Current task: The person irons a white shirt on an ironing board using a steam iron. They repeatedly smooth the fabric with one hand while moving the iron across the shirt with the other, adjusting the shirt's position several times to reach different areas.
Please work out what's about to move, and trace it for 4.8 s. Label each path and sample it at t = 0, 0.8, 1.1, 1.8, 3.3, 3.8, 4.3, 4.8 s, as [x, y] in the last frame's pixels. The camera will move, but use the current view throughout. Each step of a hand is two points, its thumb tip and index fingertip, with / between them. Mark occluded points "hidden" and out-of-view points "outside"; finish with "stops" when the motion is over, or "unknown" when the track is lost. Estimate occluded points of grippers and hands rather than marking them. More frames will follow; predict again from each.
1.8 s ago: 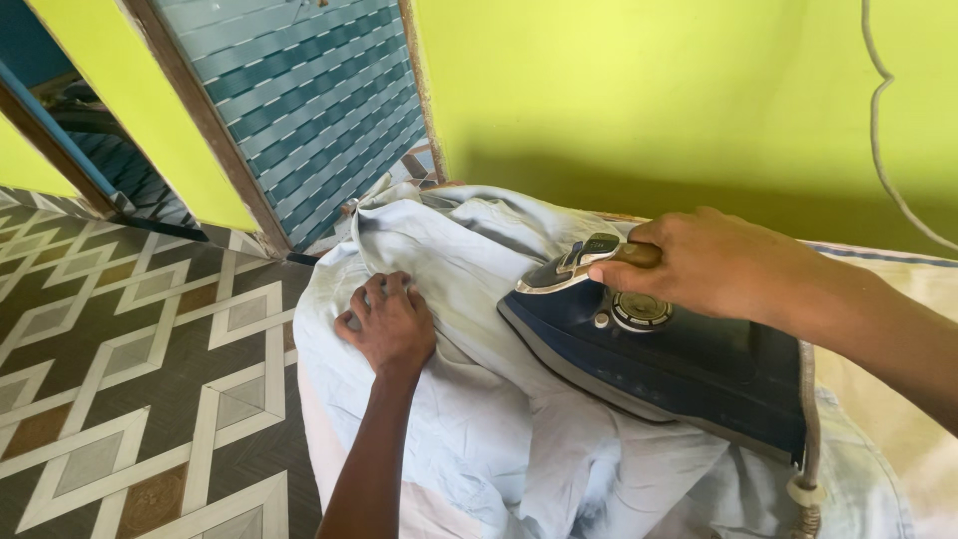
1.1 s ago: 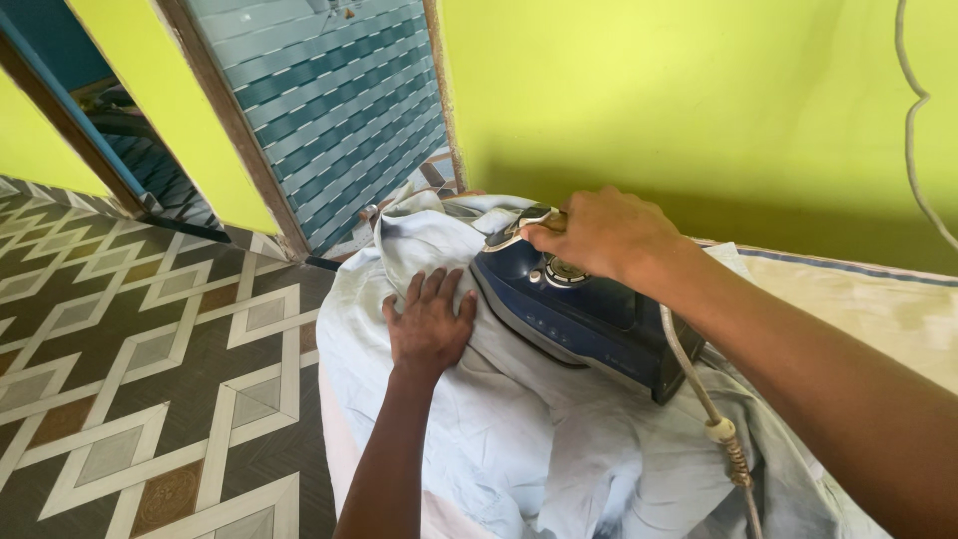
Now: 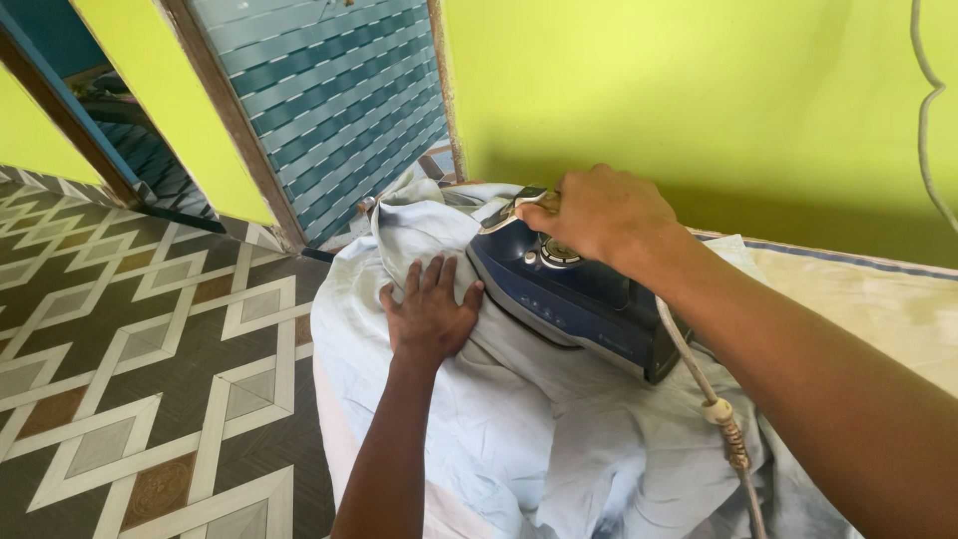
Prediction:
dark blue steam iron: [576, 292] [683, 340] [611, 308] [681, 325] [709, 341] [598, 279] [623, 303] [620, 307]
left hand: [477, 287]/[449, 256] [478, 292]/[455, 263] [472, 291]/[452, 263] [471, 289]/[453, 260] [464, 286]/[449, 261] [464, 281]/[451, 258] [461, 283]/[450, 259] [451, 289]/[448, 259]
right hand: [521, 211]/[580, 222] [623, 251]/[692, 273] [550, 227]/[611, 240] [619, 247]/[661, 264] [644, 271]/[669, 253] [543, 220]/[578, 220] [568, 245]/[603, 234] [561, 241]/[610, 239]

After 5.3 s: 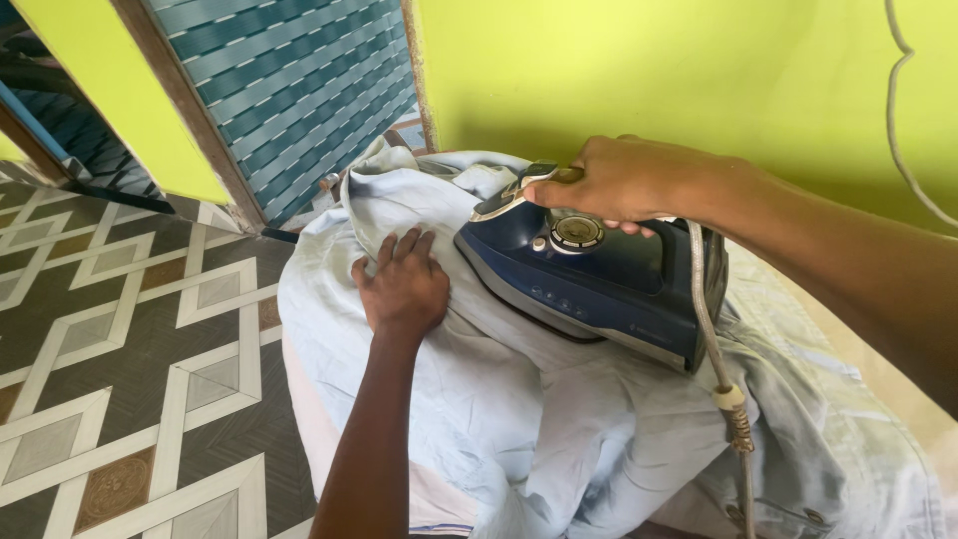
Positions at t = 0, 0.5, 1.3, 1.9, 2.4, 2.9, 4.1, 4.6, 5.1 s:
dark blue steam iron: [590, 269] [621, 309] [614, 310] [577, 287] [605, 316] [601, 310] [567, 298] [540, 287] [585, 329]
left hand: [430, 264]/[428, 234] [415, 269]/[416, 237] [421, 267]/[418, 234] [417, 263]/[399, 226] [411, 260]/[398, 228] [408, 266]/[398, 232] [401, 266]/[396, 235] [401, 268]/[397, 237] [400, 269]/[400, 247]
right hand: [525, 198]/[597, 226] [555, 226]/[653, 266] [556, 234]/[659, 262] [511, 208]/[606, 241] [538, 232]/[633, 261] [534, 227]/[626, 260] [512, 231]/[584, 244] [480, 219]/[555, 238] [524, 263]/[598, 277]

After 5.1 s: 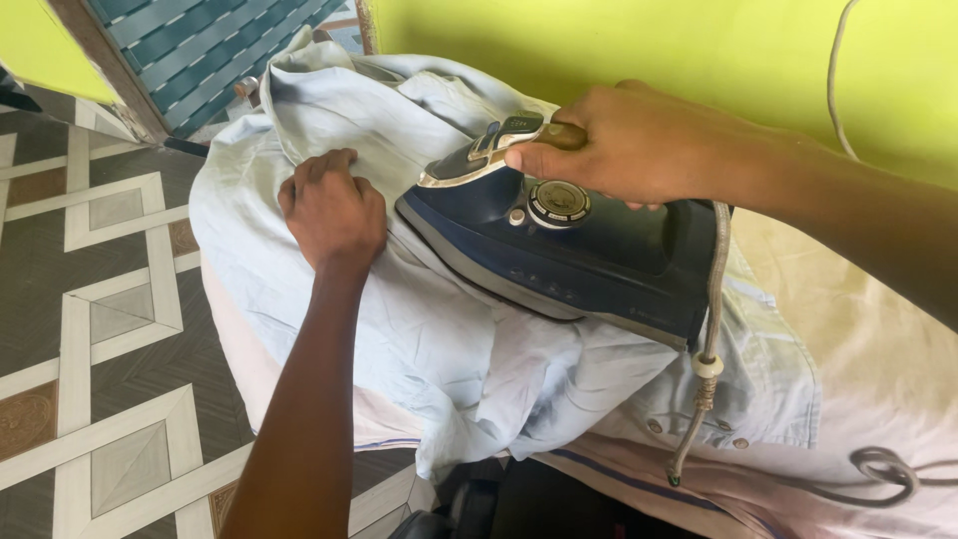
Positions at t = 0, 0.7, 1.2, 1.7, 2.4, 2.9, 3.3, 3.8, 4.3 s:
dark blue steam iron: [564, 240] [498, 203] [543, 227] [462, 175] [541, 226] [455, 162] [482, 180] [517, 201] [461, 159]
left hand: [354, 183]/[353, 158] [356, 185]/[348, 154] [354, 193]/[341, 152] [351, 198]/[318, 146] [349, 194]/[325, 146] [352, 192]/[321, 144] [358, 190]/[328, 146] [357, 193]/[327, 147] [358, 199]/[333, 154]
right hand: [504, 162]/[581, 185] [436, 127]/[505, 154] [495, 161]/[553, 159] [404, 97]/[442, 118] [487, 144]/[589, 182] [392, 82]/[479, 119] [419, 94]/[494, 129] [455, 113]/[535, 155] [399, 83]/[462, 114]

